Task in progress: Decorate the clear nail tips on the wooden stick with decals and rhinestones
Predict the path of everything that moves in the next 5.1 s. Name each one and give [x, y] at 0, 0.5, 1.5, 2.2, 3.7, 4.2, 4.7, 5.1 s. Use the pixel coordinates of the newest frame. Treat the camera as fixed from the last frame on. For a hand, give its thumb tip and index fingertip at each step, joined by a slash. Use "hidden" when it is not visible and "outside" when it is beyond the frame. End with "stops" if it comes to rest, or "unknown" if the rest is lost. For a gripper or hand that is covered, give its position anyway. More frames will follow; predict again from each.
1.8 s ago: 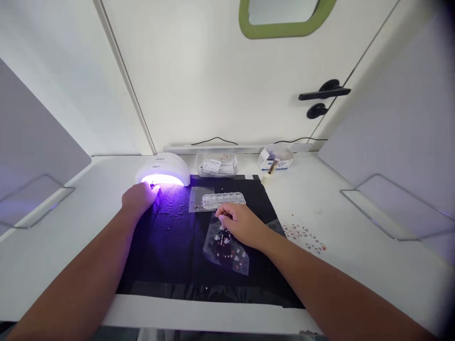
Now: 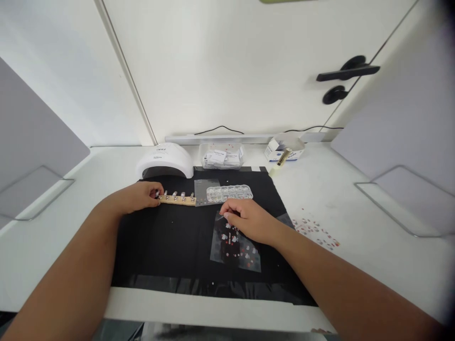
wooden stick with nail tips: [176, 200] [181, 203] [198, 217] stops
clear sheet of red and white nail decals: [234, 244] [236, 245] [242, 241] stops
left hand: [158, 202]/[161, 199] [161, 206]/[163, 204] [179, 213]/[179, 212] [182, 211]/[182, 210] [178, 214]/[180, 214] [177, 215]/[179, 215] stops
right hand: [227, 215]/[221, 218] [227, 215]/[223, 218] [232, 213]/[230, 214] stops

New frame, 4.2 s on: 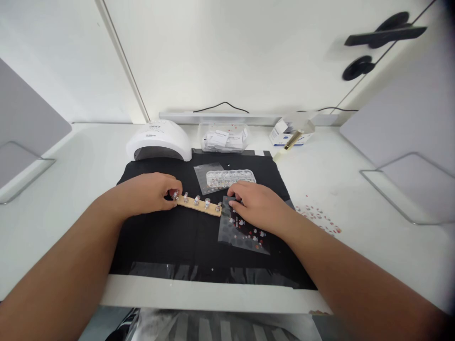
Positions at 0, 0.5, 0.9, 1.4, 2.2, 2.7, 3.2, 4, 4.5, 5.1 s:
wooden stick with nail tips: [198, 205] [197, 204] [197, 205] [195, 204] [192, 202] [187, 199] [177, 192] [197, 197] stops
left hand: [174, 201]/[176, 201] [174, 202]/[176, 200] [172, 202]/[175, 201] [172, 202]/[175, 200] [169, 200]/[172, 199] [164, 199]/[167, 197] [156, 192]/[160, 189] [177, 197]/[179, 193] [178, 199]/[177, 196] [180, 200]/[178, 195]
right hand: [233, 200]/[230, 199] [232, 200]/[230, 199] [232, 201]/[229, 199] [226, 201]/[224, 197] [226, 210]/[224, 199] [226, 210]/[223, 198] [226, 210]/[221, 195] [226, 204]/[220, 193] [224, 205]/[224, 197] [224, 206]/[224, 202]

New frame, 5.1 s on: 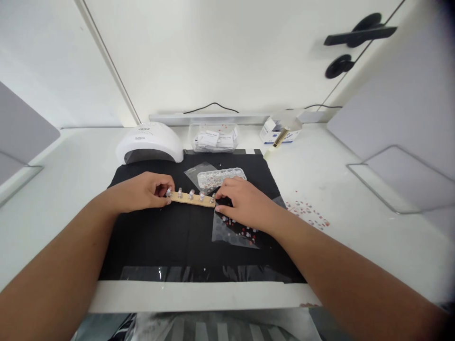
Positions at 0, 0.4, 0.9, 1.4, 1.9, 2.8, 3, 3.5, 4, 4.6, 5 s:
left hand: [171, 201]/[169, 197] [172, 203]/[170, 199] [172, 206]/[173, 202] [172, 206]/[172, 202] [172, 208]/[174, 198] [201, 203]/[204, 202] [203, 202]/[203, 203] [204, 201]/[202, 197] stops
right hand: [216, 206]/[216, 202] [220, 201]/[211, 192] [217, 208]/[205, 196] [216, 209]/[206, 201] [216, 208]/[208, 202] [214, 210]/[207, 203] [214, 210]/[207, 204] [215, 208]/[204, 201] [215, 207]/[205, 201] [215, 208]/[203, 201] [215, 210]/[203, 205]

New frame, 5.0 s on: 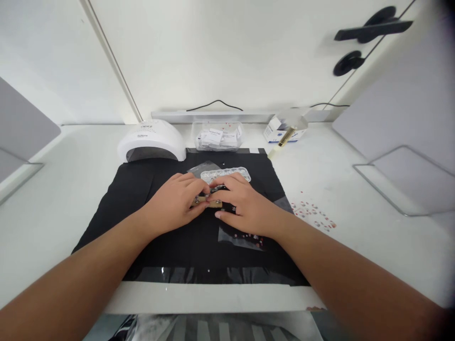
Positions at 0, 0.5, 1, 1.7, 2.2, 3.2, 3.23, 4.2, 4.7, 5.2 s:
wooden stick with nail tips: [198, 201] [198, 201] [198, 200] [198, 200] [199, 200] [198, 201] [198, 201] [188, 198] [186, 197] [172, 193]
left hand: [207, 201]/[206, 196] [208, 201]/[206, 196] [207, 202]/[206, 197] [208, 200]/[207, 196] [208, 201]/[206, 197] [197, 206]/[206, 189] [196, 204]/[205, 189] [183, 198]/[191, 188] [172, 199]/[172, 199] [157, 194]/[161, 194]

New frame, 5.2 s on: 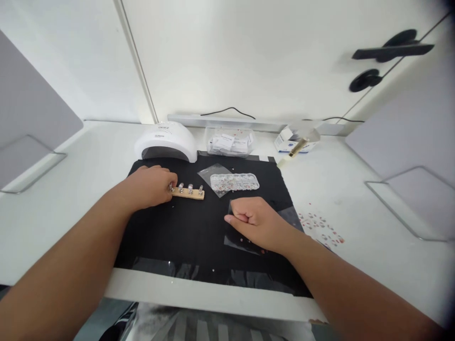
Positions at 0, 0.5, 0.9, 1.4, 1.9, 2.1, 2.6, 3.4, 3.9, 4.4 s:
wooden stick with nail tips: [182, 191] [186, 189] [172, 182] [174, 182] [176, 181] [177, 182] [179, 184] [181, 185] [179, 184] [177, 183]
clear sheet of red and white nail decals: [245, 238] [245, 238] [245, 238] [245, 238] [245, 238] [245, 238] [245, 238] [245, 238] [245, 238] [248, 228]
left hand: [168, 191]/[171, 192] [170, 191]/[173, 191] [159, 188]/[161, 187] [158, 188]/[163, 187] [162, 188]/[163, 186] [170, 188]/[164, 185] [164, 191]/[167, 188] [167, 190]/[170, 188] [165, 187]/[167, 186] [163, 188]/[164, 186]
right hand: [228, 216]/[250, 220] [226, 221]/[243, 228] [225, 222]/[243, 228] [226, 222]/[247, 228] [225, 223]/[245, 229] [224, 225]/[244, 230] [224, 226]/[244, 231] [223, 228]/[241, 232] [234, 214]/[240, 217] [236, 215]/[233, 201]

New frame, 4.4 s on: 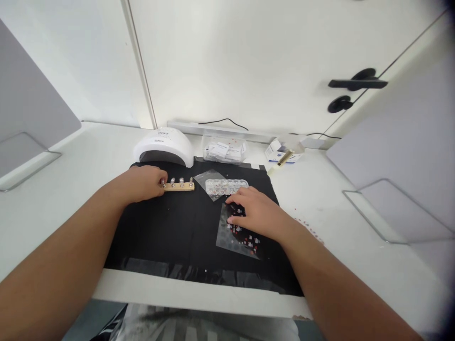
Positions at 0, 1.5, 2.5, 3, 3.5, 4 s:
wooden stick with nail tips: [173, 186] [153, 177] [157, 175] [157, 177] [170, 178] [195, 188]
left hand: [159, 190]/[160, 189] [143, 180]/[146, 179] [159, 179]/[154, 178] [153, 183]/[153, 181] [165, 181]/[167, 179] [186, 189]/[193, 187]
right hand: [229, 218]/[226, 205] [231, 211]/[223, 206] [227, 213]/[220, 201] [227, 215]/[221, 204] [226, 218]/[221, 204] [224, 211]/[218, 196]

